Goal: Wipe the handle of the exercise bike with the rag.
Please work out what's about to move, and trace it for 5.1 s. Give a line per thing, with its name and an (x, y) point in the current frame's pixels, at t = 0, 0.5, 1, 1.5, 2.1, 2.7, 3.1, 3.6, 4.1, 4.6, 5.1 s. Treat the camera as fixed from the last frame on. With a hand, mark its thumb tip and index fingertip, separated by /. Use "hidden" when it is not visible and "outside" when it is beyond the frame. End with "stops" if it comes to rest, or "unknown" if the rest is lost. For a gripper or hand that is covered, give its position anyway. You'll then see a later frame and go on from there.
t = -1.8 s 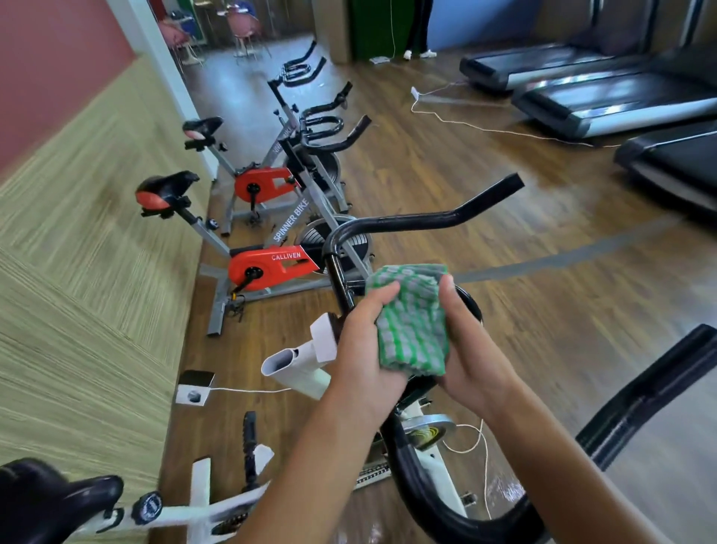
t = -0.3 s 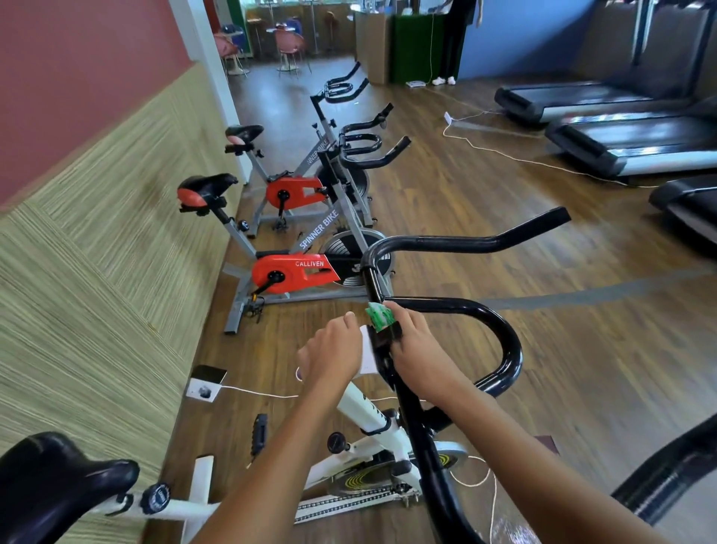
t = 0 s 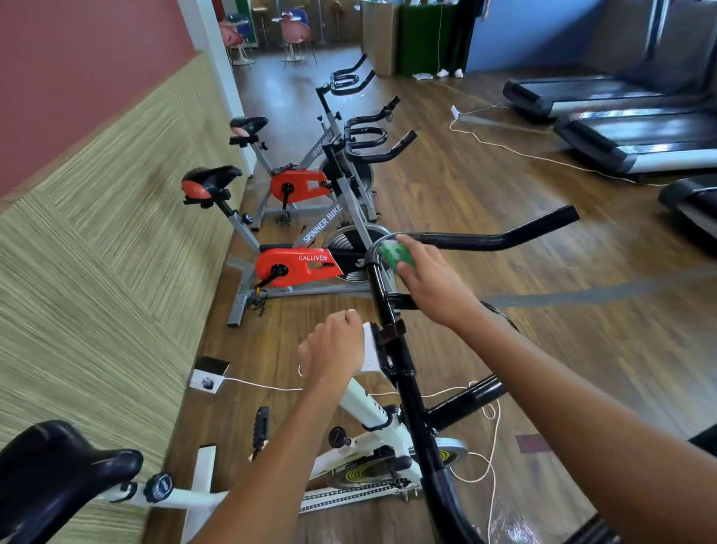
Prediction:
green checkered rag: (394, 255) (359, 291) (394, 250) (683, 176) (634, 166) (452, 175) (546, 204) (551, 214) (568, 219) (494, 234) (429, 231)
left hand: (341, 314)/(350, 338) (341, 311)/(349, 334) (376, 256)/(384, 270) (628, 171)/(606, 193) (630, 137)/(622, 139) (453, 168)/(448, 162) (547, 200)/(532, 182) (561, 211)/(527, 204) (569, 209)/(534, 205) (490, 224)/(470, 224) (426, 221)/(405, 222)
right hand: (399, 262)/(399, 235) (359, 294)/(348, 278) (390, 263)/(384, 249) (671, 149)/(669, 160) (642, 138)/(616, 142) (509, 200)/(500, 211) (499, 224)/(488, 233) (508, 219)/(500, 234) (511, 227)/(512, 233) (455, 236)/(460, 240) (385, 213)/(382, 229)

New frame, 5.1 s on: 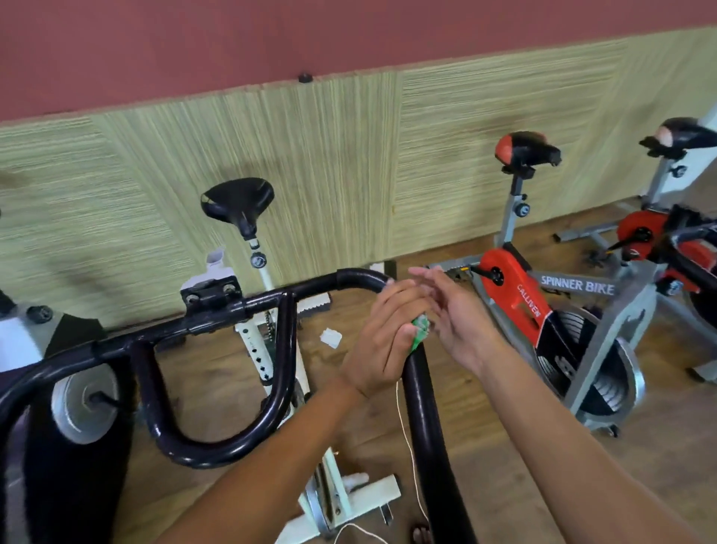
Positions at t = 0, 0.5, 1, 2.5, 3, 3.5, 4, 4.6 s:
green checkered rag: (418, 330) (337, 266) (349, 265) (455, 337) (447, 415) (439, 495) (408, 346) (406, 325)
left hand: (406, 309)/(426, 296) (335, 262)/(319, 258) (363, 247)/(337, 251) (454, 305)/(440, 322) unknown
right hand: (436, 268)/(408, 274) (366, 248)/(344, 263) (370, 250)/(350, 273) (473, 270)/(406, 277) unknown

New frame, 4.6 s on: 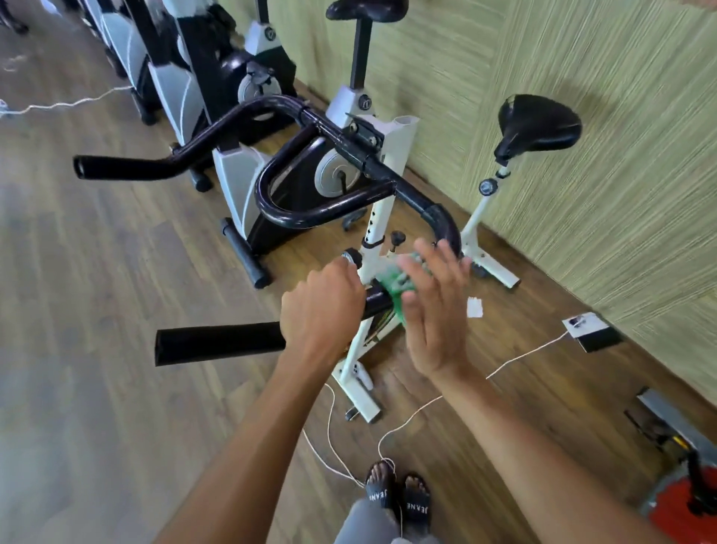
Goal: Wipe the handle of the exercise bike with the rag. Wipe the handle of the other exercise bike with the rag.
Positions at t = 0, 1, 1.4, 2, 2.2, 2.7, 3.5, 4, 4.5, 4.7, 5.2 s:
green checkered rag: (398, 280) (424, 206) (409, 196) (411, 192) (410, 150) (415, 191) (181, 348) (224, 353) (237, 284) (181, 456) outside
left hand: (344, 261)/(345, 286) (390, 250)/(391, 270) (390, 251)/(390, 273) (382, 243)/(380, 263) (328, 235)/(329, 231) (137, 323)/(153, 319) (144, 336)/(168, 312) (142, 339)/(165, 307) (107, 365)/(129, 345) outside/(74, 462) outside
right hand: (416, 281)/(405, 250) (423, 194)/(397, 189) (410, 188)/(384, 177) (411, 197)/(384, 167) (413, 159)/(387, 122) (418, 187)/(394, 180) (199, 368)/(153, 319) (248, 362)/(191, 320) (195, 296)/(150, 250) (83, 470)/(75, 535) outside

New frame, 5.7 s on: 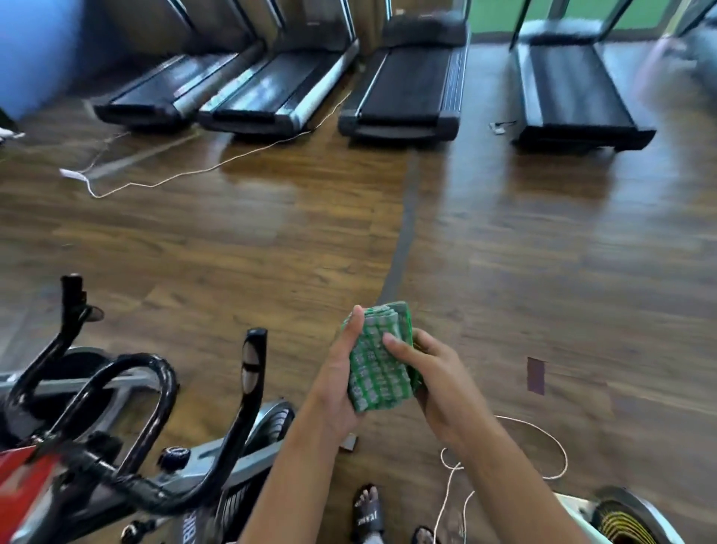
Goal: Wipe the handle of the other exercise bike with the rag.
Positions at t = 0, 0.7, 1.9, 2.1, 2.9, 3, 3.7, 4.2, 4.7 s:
green checkered rag: (380, 357) (246, 435) (171, 416) (144, 422) (181, 412) (184, 420) (175, 412) (170, 407) (190, 432)
left hand: (364, 310)/(399, 327) (247, 375)/(273, 358) (133, 376)/(173, 377) (145, 370)/(142, 381) (168, 381)/(180, 369) (156, 381)/(176, 385) (155, 404)/(171, 377) (167, 379)/(190, 388) (182, 403)/(205, 408)
right hand: (384, 338)/(376, 328) (249, 408)/(229, 392) (193, 406)/(194, 386) (225, 398)/(205, 392) (163, 412)/(203, 384) (166, 411)/(189, 393) (198, 417)/(197, 387) (174, 393)/(176, 383) (188, 426)/(202, 413)

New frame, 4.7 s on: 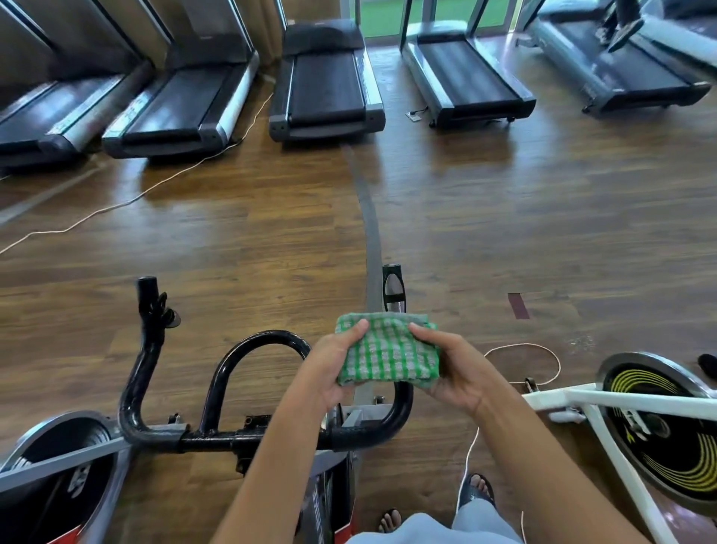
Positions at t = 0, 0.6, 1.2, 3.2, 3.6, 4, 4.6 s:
green checkered rag: (388, 350) (417, 301) (414, 282) (388, 445) (410, 309) (404, 295) (409, 305)
left hand: (375, 326)/(378, 336) (398, 257)/(435, 281) (388, 280)/(382, 264) (388, 283)/(388, 272) (390, 283)/(386, 272) (389, 281)/(387, 270) (380, 265)/(384, 267)
right hand: (402, 333)/(387, 334) (397, 279)/(377, 290) (398, 261)/(399, 256) (411, 398)/(388, 408) (409, 264)/(397, 279) (402, 251)/(386, 276) (404, 275)/(397, 280)

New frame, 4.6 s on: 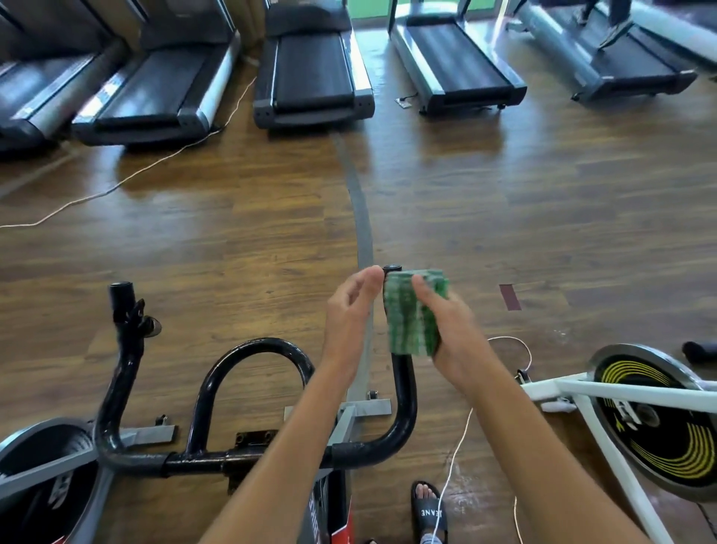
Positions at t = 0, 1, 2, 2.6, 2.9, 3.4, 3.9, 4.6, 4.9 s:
green checkered rag: (414, 312) (404, 257) (379, 324) (392, 417) (388, 427) (398, 346) (388, 312) (395, 312) (405, 415)
left hand: (383, 270)/(387, 270) (417, 246)/(409, 269) (390, 307)/(401, 327) (407, 427)/(385, 419) (406, 438)/(375, 419) (414, 349)/(372, 344) (410, 308)/(363, 302) (416, 318)/(373, 306) (420, 435)/(393, 386)
right hand: (409, 280)/(400, 284) (413, 289)/(404, 285) (398, 277)/(393, 261) (400, 276)/(396, 262) (399, 277)/(395, 263) (397, 277)/(395, 269) (398, 268)/(397, 271) (403, 258)/(407, 269) (406, 261)/(404, 270)

